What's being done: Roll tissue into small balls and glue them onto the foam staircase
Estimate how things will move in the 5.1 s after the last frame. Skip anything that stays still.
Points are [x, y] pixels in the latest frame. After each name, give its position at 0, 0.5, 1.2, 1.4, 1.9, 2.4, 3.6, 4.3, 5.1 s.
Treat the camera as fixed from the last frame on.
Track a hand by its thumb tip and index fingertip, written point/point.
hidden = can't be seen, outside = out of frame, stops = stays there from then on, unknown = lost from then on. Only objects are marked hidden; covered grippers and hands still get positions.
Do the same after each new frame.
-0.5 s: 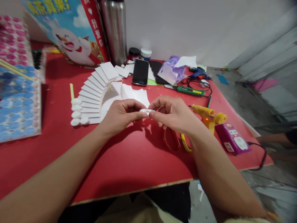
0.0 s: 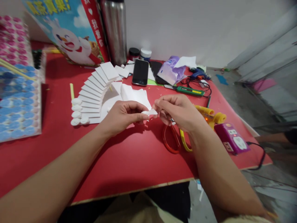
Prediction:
small white tissue ball: [147, 113] [145, 112] [144, 113] [145, 111] [146, 110] [147, 110] [136, 100] stops
yellow hot glue gun: [210, 117] [210, 117] [210, 117] [210, 117] [210, 117] [206, 115] [174, 101] [171, 102] [170, 103]
left hand: [151, 116]/[148, 113] [150, 116]/[146, 113] [150, 117]/[144, 116] [150, 114]/[147, 112] [150, 113]/[146, 111] [151, 111]/[145, 111] [140, 99]/[136, 99] stops
right hand: [152, 103]/[157, 111] [147, 115]/[151, 114] [142, 114]/[148, 117] [143, 111]/[149, 115] [192, 139]/[203, 151] [196, 122]/[203, 127] [166, 105]/[166, 118] [162, 106]/[168, 123] [161, 108]/[169, 125]

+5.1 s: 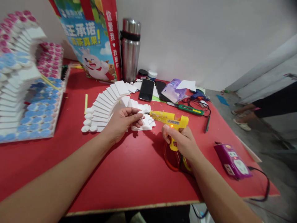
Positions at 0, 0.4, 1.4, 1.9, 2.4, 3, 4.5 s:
small white tissue ball: [142, 114] [141, 114] [143, 115] [146, 118] stops
yellow hot glue gun: [172, 121] [175, 120] [206, 121] [202, 127] stops
left hand: [147, 114]/[142, 114] [146, 114]/[141, 114] [146, 114]/[143, 117] [149, 118]/[146, 120] [151, 118]/[147, 122] [149, 118]/[147, 117] [150, 118]/[144, 118]
right hand: [164, 124]/[170, 141] [166, 123]/[171, 139] [195, 122]/[193, 131] [192, 127]/[197, 137] unknown

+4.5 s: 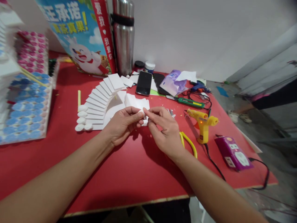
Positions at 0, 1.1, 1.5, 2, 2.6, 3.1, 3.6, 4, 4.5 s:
small white tissue ball: [143, 113] [144, 115] [147, 117] [148, 117] [147, 118] [147, 118] [146, 116] [146, 115] [144, 114]
yellow hot glue gun: [203, 120] [203, 120] [203, 120] [203, 120] [203, 120] [203, 120] [203, 121] [218, 118] [177, 120]
left hand: [148, 113]/[141, 114] [150, 121]/[143, 113] [151, 120]/[148, 113] [150, 119]/[151, 111] [152, 120]/[153, 114] [152, 120]/[146, 119] [151, 116]/[146, 115] [150, 114]/[145, 114] [147, 113]/[141, 112]
right hand: [151, 120]/[138, 110] [160, 117]/[146, 113] [164, 117]/[151, 115] [153, 116]/[151, 115] [151, 117]/[150, 119] [163, 116]/[164, 122] [195, 129]/[208, 138] [202, 123]/[201, 120] [167, 124]/[167, 136]

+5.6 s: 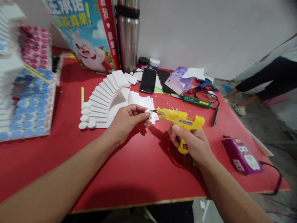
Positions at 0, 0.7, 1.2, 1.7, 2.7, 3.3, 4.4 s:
yellow hot glue gun: [183, 121] [184, 121] [189, 120] [212, 116] [210, 117] stops
left hand: [153, 114]/[148, 112] [153, 113]/[147, 112] [153, 113]/[147, 113] [153, 113]/[149, 112] [151, 114]/[151, 112] [150, 116]/[151, 116] [155, 120]/[151, 118]
right hand: [172, 125]/[176, 139] [172, 124]/[176, 140] [180, 122]/[179, 136] [201, 117]/[200, 123] [160, 118]/[150, 110] [162, 120]/[148, 111] [166, 119]/[152, 113]

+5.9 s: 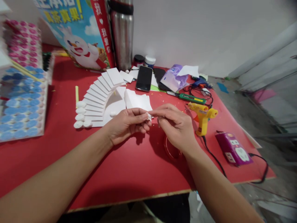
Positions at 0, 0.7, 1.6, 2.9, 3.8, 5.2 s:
small white tissue ball: [148, 116] [146, 113] [150, 118] [156, 123] [159, 123] [155, 122]
scissors with red and yellow handles: [177, 129] [177, 129] [176, 129] [171, 137] [182, 126] [174, 136]
left hand: [151, 117]/[149, 118] [146, 114]/[147, 110] [153, 117]/[149, 115] [160, 122]/[155, 119] [158, 125]/[159, 117] [154, 123]/[157, 120]
right hand: [162, 117]/[149, 115] [159, 118]/[147, 113] [176, 141]/[181, 134] [158, 154]/[169, 134] [179, 131]/[182, 124] [164, 148]/[171, 131]

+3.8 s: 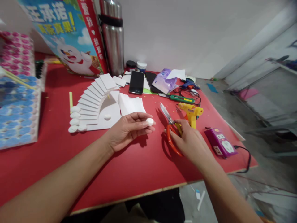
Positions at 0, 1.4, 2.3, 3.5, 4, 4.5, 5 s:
small white tissue ball: [149, 122] [147, 122] [148, 122] hidden hidden [111, 109] [111, 109]
scissors with red and yellow handles: [173, 125] [165, 134] [165, 118] [162, 118] stops
white tissue sheet: [131, 105] [131, 105] [131, 105] [131, 105] [132, 104] [144, 101] [165, 78]
left hand: [150, 124]/[150, 117] [146, 123]/[149, 120] [149, 124]/[151, 117] [110, 107]/[111, 110] [121, 102]/[121, 105] [149, 123]/[139, 92] [139, 124]/[142, 122]
right hand: [170, 129]/[174, 123] [157, 145]/[162, 130] [161, 122]/[167, 119] [156, 117]/[156, 117] [140, 103]/[134, 103] [162, 92]/[166, 100] [182, 77]/[177, 84]

